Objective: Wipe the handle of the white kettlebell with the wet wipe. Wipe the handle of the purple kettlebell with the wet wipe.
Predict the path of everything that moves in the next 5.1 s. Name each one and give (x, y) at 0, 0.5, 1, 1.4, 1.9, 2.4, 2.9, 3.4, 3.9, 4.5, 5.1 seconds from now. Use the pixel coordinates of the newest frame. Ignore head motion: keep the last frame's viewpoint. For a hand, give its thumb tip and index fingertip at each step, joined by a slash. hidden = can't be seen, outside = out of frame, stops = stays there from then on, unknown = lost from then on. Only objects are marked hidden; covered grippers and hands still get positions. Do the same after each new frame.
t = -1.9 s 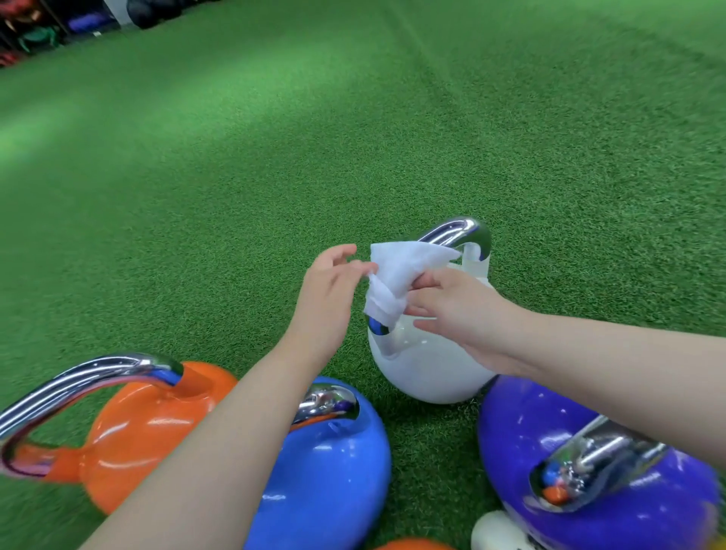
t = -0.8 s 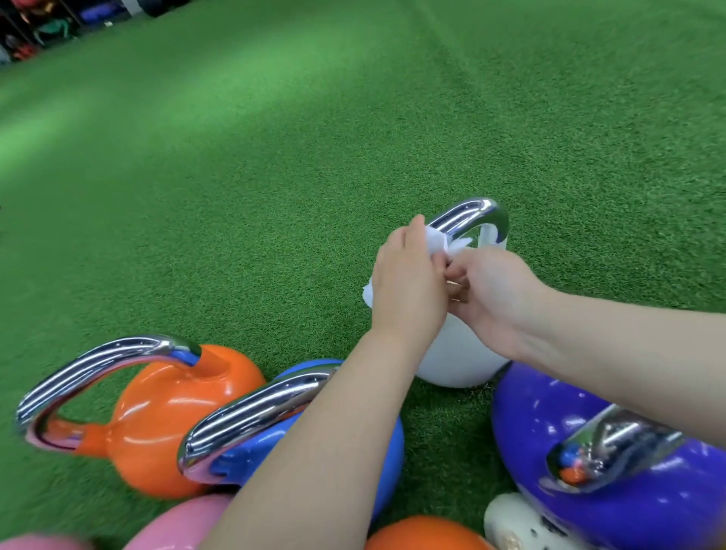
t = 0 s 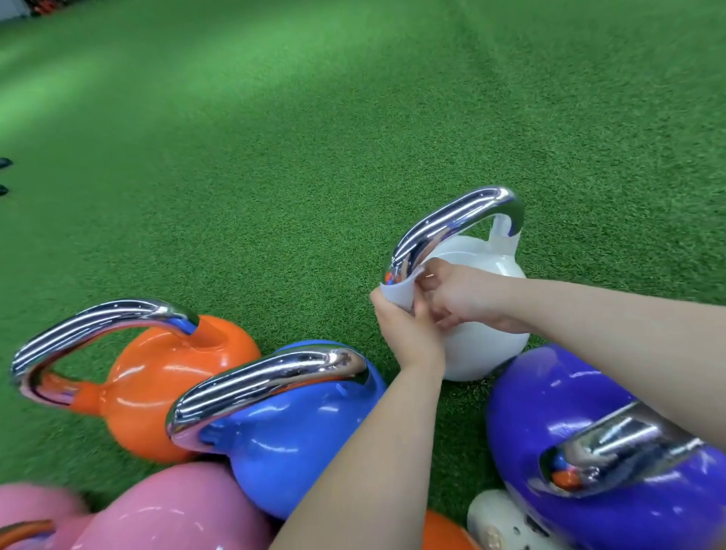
white wet wipe: (399, 294) (406, 307) (418, 312) (433, 232) (524, 350) (680, 480) (720, 397) (659, 422) (573, 467) (589, 487) (573, 510)
left hand: (417, 286)/(401, 286) (423, 291)/(387, 291) (370, 267)/(406, 270) (409, 206)/(450, 211) (523, 298)/(539, 272) (618, 355)/(665, 341) outside/(672, 371) (687, 464)/(664, 400) (612, 500)/(605, 449) outside/(580, 392) outside/(538, 437)
right hand: (430, 310)/(403, 290) (426, 303)/(410, 307) (425, 344)/(413, 340) (437, 275)/(449, 268) (561, 289)/(525, 305) (651, 499)/(709, 521) (712, 417)/(686, 443) outside/(660, 381) (618, 495)/(569, 459) (642, 512)/(663, 526) (568, 504)/(623, 545)

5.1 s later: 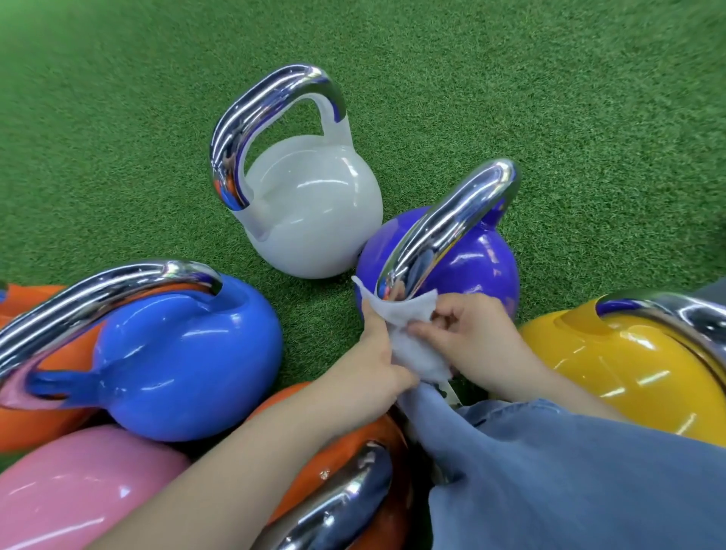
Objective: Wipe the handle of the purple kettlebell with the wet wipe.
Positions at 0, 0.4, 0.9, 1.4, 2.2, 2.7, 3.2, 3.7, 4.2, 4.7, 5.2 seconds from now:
white wet wipe: (408, 329) (397, 320) (396, 315) (399, 309) (397, 304) (408, 266) (479, 204) (472, 206) (423, 245) (432, 240) (441, 234)
left hand: (423, 372)/(386, 290) (424, 387)/(393, 310) (403, 359)/(410, 288) (411, 328)/(410, 293) (412, 334)/(414, 294) (433, 286)/(432, 265) (430, 215)/(433, 221) (476, 254)/(463, 240) (409, 261)/(395, 222) (424, 315)/(370, 282) (477, 259)/(416, 203)
right hand: (406, 326)/(437, 336) (422, 327)/(393, 274) (394, 322)/(383, 295) (402, 296)/(397, 290) (398, 322)/(391, 288) (447, 257)/(414, 240) (488, 223)/(487, 243) (510, 183)/(523, 155) (448, 234)/(389, 209) (382, 292)/(396, 291) (489, 247)/(450, 207)

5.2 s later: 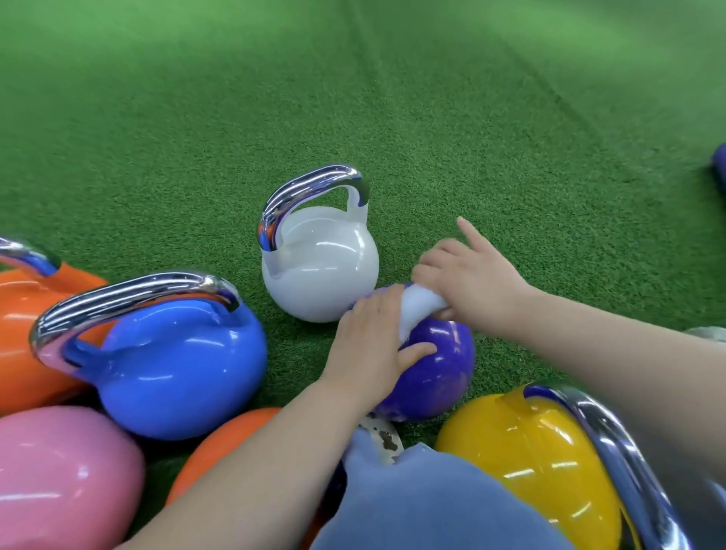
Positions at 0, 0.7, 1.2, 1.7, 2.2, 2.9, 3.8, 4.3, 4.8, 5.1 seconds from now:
white wet wipe: (417, 306) (407, 307) (400, 314) (401, 307) (458, 278) (445, 285) (467, 300) (466, 307) (466, 304) (465, 275)
left hand: (439, 330)/(404, 280) (410, 299)/(400, 287) (373, 269)/(381, 279) (445, 312)/(406, 264) (400, 331)/(417, 282) (396, 338)/(406, 293) (396, 337)/(406, 290) stops
right hand: (451, 325)/(429, 288) (426, 335)/(425, 322) (420, 310)/(414, 302) (415, 311)/(418, 297) (446, 282)/(449, 278) (434, 281)/(444, 275) (439, 304)/(441, 311) (427, 296)/(422, 312) (423, 301)/(425, 305) (442, 281)/(450, 274)

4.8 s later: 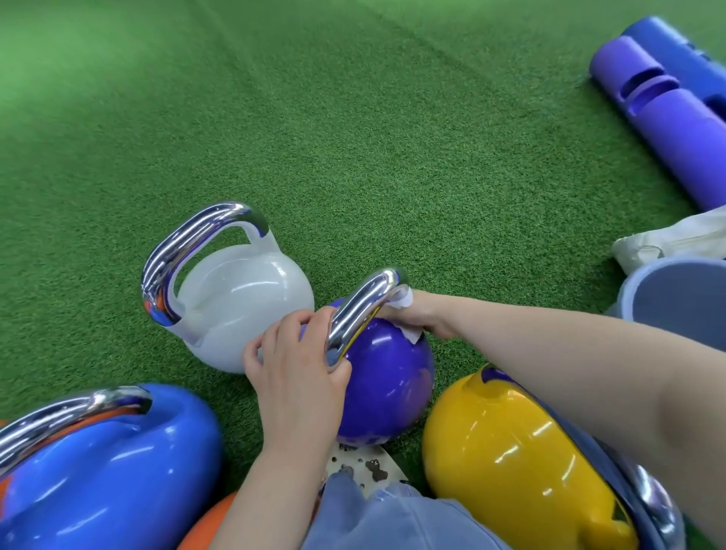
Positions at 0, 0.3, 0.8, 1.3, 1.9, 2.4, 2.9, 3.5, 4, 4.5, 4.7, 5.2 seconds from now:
white wet wipe: (403, 304) (388, 279) (403, 302) (412, 290) (408, 301) (403, 280) (405, 268) (397, 299) (403, 294) (409, 288) (393, 282) (346, 321)
left hand: (336, 371)/(332, 321) (335, 368)/(333, 321) (375, 190)/(397, 217) (412, 224)/(396, 300) (389, 216)/(399, 295) (384, 221)/(393, 300) (380, 168)/(401, 229) (411, 277)/(401, 298) unknown
right hand: (359, 317)/(362, 319) (368, 291)/(371, 286) (365, 308)/(360, 312) (401, 329)/(402, 330) (385, 267)/(381, 282) (390, 258)/(375, 271) (398, 246)/(368, 264) (417, 258)/(406, 276) (426, 263)/(427, 268) (412, 273)/(397, 277) (407, 267)/(395, 276) (377, 247)/(365, 262)

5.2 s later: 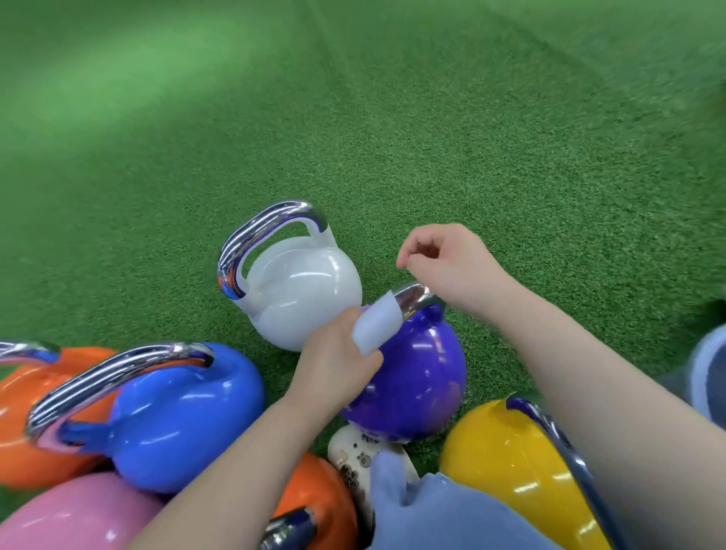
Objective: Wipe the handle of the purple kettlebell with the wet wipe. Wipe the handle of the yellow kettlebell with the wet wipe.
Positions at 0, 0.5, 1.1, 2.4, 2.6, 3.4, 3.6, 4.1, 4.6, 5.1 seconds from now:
white wet wipe: (378, 322) (362, 337) (365, 363) (337, 370) (340, 362) (337, 386) (342, 367) (613, 419) (600, 450) (577, 482)
left hand: (370, 346)/(374, 315) (373, 369)/(365, 366) (371, 311)/(380, 333) (291, 330)/(348, 345) (290, 325)/(352, 348) (310, 342)/(340, 359) (331, 342)/(362, 361) (637, 393)/(637, 444) (564, 454)/(542, 426) (527, 444)/(516, 430)
right hand: (413, 258)/(398, 271) (380, 368)/(359, 336) (375, 407)/(337, 359) (356, 419)/(324, 372) (352, 412)/(326, 379) (353, 410)/(361, 401) (347, 399)/(345, 402) (548, 463)/(549, 459) (608, 497)/(591, 458) (679, 478)/(687, 416)

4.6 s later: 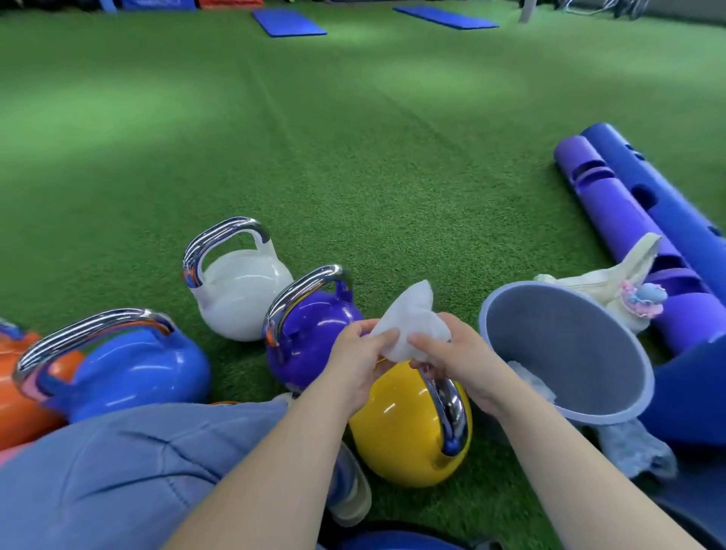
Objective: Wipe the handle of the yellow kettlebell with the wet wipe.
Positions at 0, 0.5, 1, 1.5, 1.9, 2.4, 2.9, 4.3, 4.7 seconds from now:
white wet wipe: (411, 324) (409, 356) (404, 346) (404, 344) (422, 374) (381, 338) (401, 336) stops
left hand: (396, 331)/(390, 326) (384, 340)/(379, 333) (387, 359)/(383, 339) (386, 362)/(381, 336) (378, 363)/(373, 333) (367, 354)/(364, 325) (377, 360)/(376, 329) (366, 320)/(369, 343) (369, 316)/(428, 346)
right hand: (405, 333)/(406, 328) (447, 336)/(458, 314) (406, 344)/(413, 350) (420, 360)/(419, 345) (432, 417)/(433, 349) (395, 347)/(391, 349) (416, 357)/(421, 323) (376, 324)/(384, 341) (377, 309)/(390, 341)

